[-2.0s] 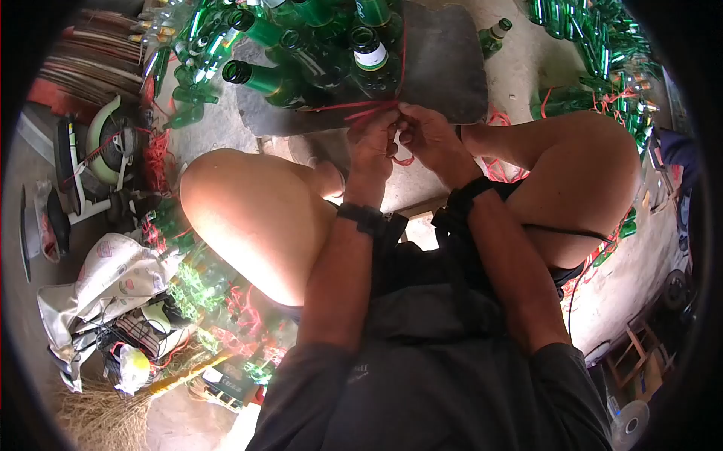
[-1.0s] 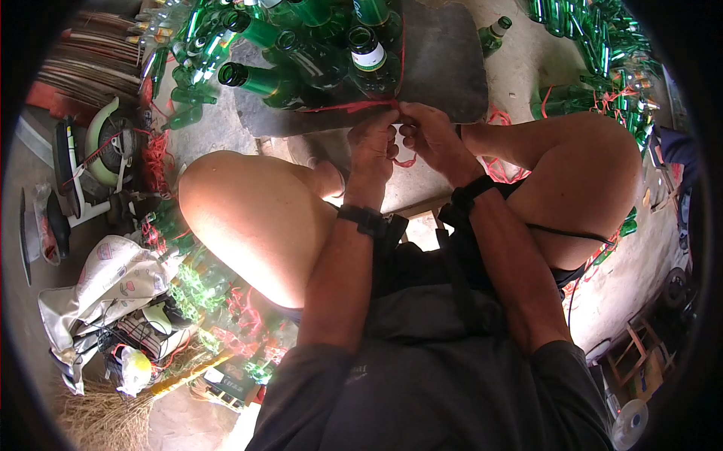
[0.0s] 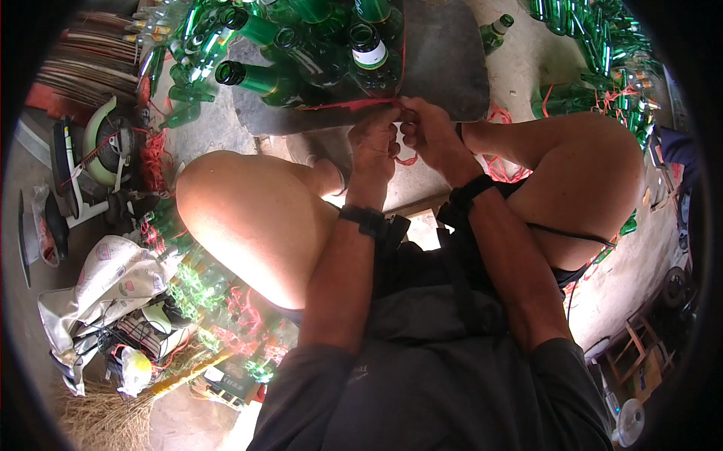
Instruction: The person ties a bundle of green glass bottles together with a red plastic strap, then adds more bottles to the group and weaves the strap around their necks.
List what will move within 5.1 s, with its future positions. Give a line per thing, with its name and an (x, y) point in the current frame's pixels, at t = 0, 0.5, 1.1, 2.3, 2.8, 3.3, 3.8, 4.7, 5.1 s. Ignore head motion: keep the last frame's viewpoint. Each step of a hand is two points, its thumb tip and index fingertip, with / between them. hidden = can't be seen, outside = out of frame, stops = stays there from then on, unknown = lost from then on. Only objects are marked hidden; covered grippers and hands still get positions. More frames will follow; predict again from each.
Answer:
right hand: (404, 103)/(402, 110) (397, 103)/(396, 103) (404, 103)/(399, 106) (402, 100)/(402, 109) (381, 115)/(394, 100) (403, 100)/(404, 105) (387, 104)/(401, 103) (432, 107)/(430, 113) (416, 128)/(415, 140)

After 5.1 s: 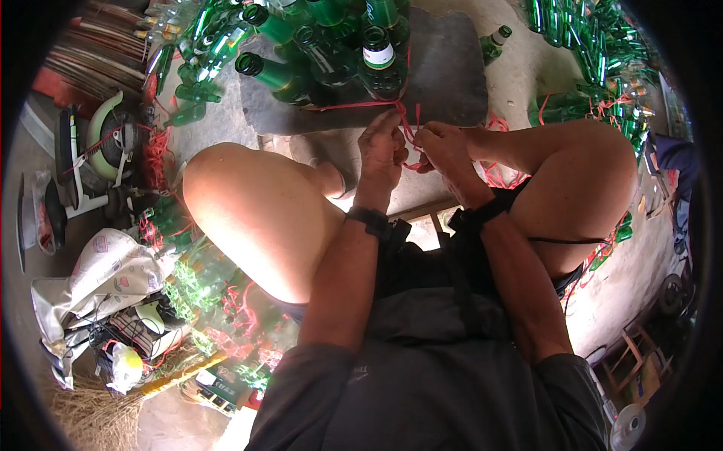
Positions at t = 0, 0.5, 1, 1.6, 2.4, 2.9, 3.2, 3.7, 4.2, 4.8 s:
left hand: (399, 113)/(393, 119) (405, 121)/(406, 118) (399, 119)/(406, 125) (398, 115)/(406, 119) (397, 118)/(402, 120) (401, 123)/(407, 129) (391, 122)/(397, 126) (380, 122)/(389, 123) (382, 116)/(384, 119) (399, 122)/(402, 126)
right hand: (418, 131)/(416, 142) (408, 142)/(407, 152) (433, 131)/(435, 126) (406, 106)/(401, 112) (410, 107)/(401, 113) (406, 113)/(403, 129) (413, 108)/(409, 119) (413, 101)/(413, 112) (413, 86)/(414, 96) (404, 114)/(401, 112)

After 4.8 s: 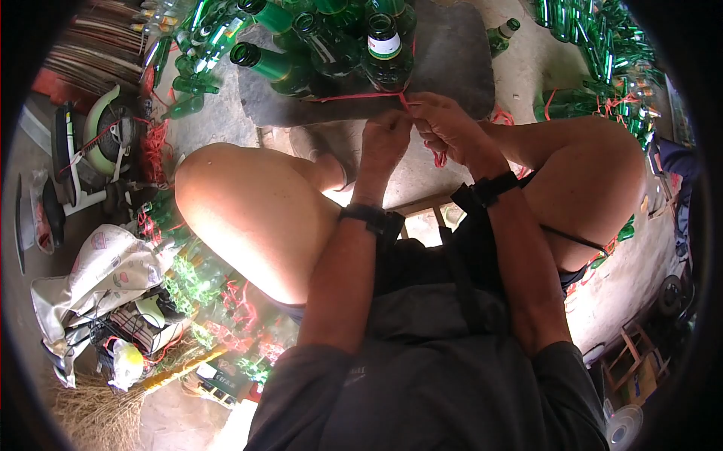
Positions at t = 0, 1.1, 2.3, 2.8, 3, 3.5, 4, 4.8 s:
left hand: (403, 115)/(407, 119) (395, 99)/(400, 98) (398, 97)/(395, 97) (408, 100)/(406, 100) (404, 100)/(405, 102) (405, 101)/(408, 104) (394, 102)/(398, 98) (397, 110)/(402, 108)
right hand: (409, 107)/(405, 104) (422, 95)/(424, 98) (422, 88)/(428, 91) (416, 116)/(428, 120) (426, 97)/(432, 108) (405, 95)/(402, 98) (410, 90)/(408, 89) (404, 95)/(401, 100)

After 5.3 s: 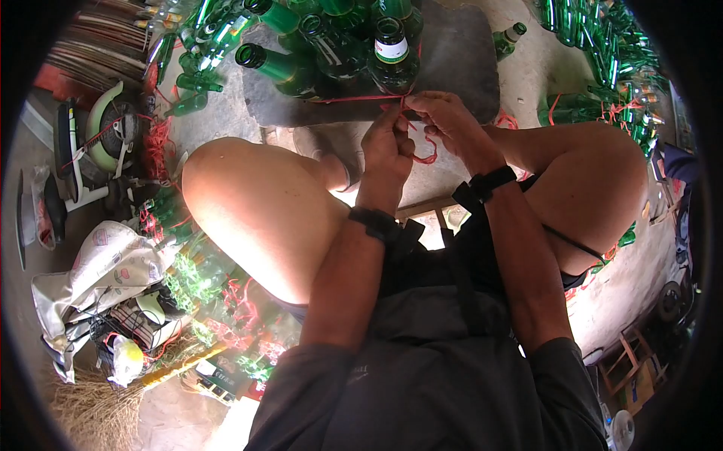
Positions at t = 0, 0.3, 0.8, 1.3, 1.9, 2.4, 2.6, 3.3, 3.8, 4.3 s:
left hand: (402, 124)/(403, 110) (399, 113)/(395, 104) (407, 110)/(405, 100) (402, 107)/(403, 101) (402, 104)/(404, 97) (402, 105)/(401, 102) (401, 105)/(402, 105) (407, 104)/(404, 102) (402, 102)/(402, 100) (403, 112)/(404, 109)

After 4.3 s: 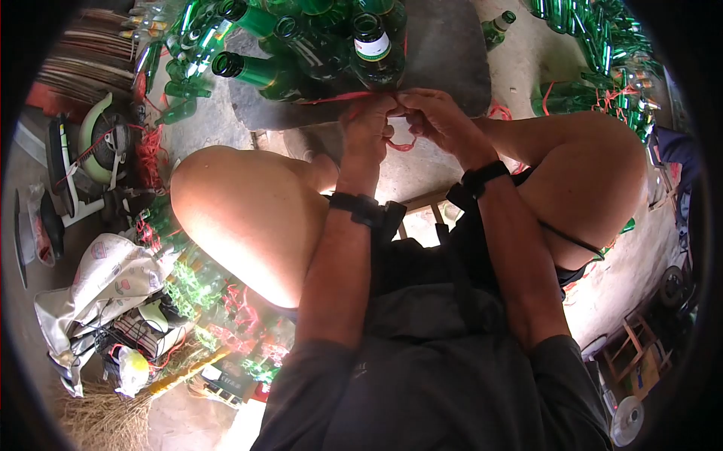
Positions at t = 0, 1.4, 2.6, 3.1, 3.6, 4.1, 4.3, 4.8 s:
bundle of green glass bottles: (319, 39) (319, 39) (319, 39) (319, 39) (319, 39) (319, 39) (319, 39) (313, 9)
left hand: (392, 103)/(393, 99) (393, 98)/(391, 94) (382, 99)/(384, 105) (376, 102)/(379, 107) (378, 106)/(384, 109) (356, 97)/(350, 85) (284, 65)/(250, 37) (311, 35)/(291, 17)
right hand: (402, 95)/(403, 102) (405, 89)/(405, 97) (406, 75)/(400, 82) (404, 75)/(399, 84) (405, 92)/(399, 96) outside outside outside

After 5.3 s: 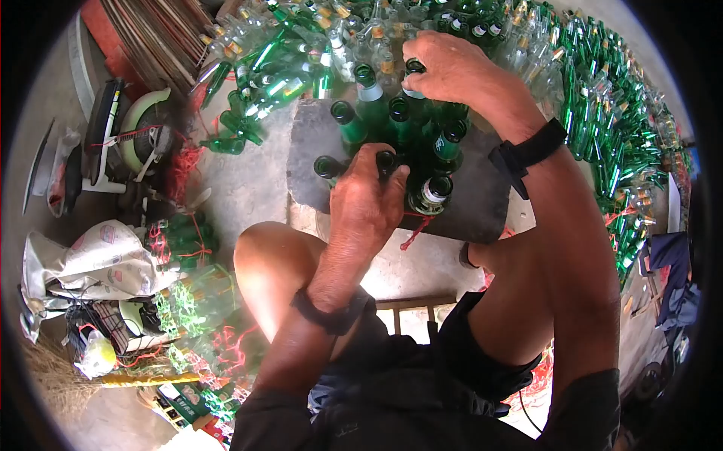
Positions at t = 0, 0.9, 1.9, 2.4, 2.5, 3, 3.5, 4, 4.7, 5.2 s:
left hand: (402, 173)/(387, 152) (399, 181)/(389, 163) (404, 184)/(399, 163) (409, 180)/(399, 167) (407, 183)/(400, 172) (404, 204)/(397, 199) (398, 201)/(394, 193) stops
right hand: (411, 81)/(411, 60) (420, 77)/(431, 67) (421, 80)/(426, 69) (417, 79)/(424, 70) (414, 78)/(423, 69) (407, 80)/(421, 71) (407, 78)/(409, 61) (419, 79)/(408, 66) (422, 80)/(403, 58) (415, 76)/(407, 50)

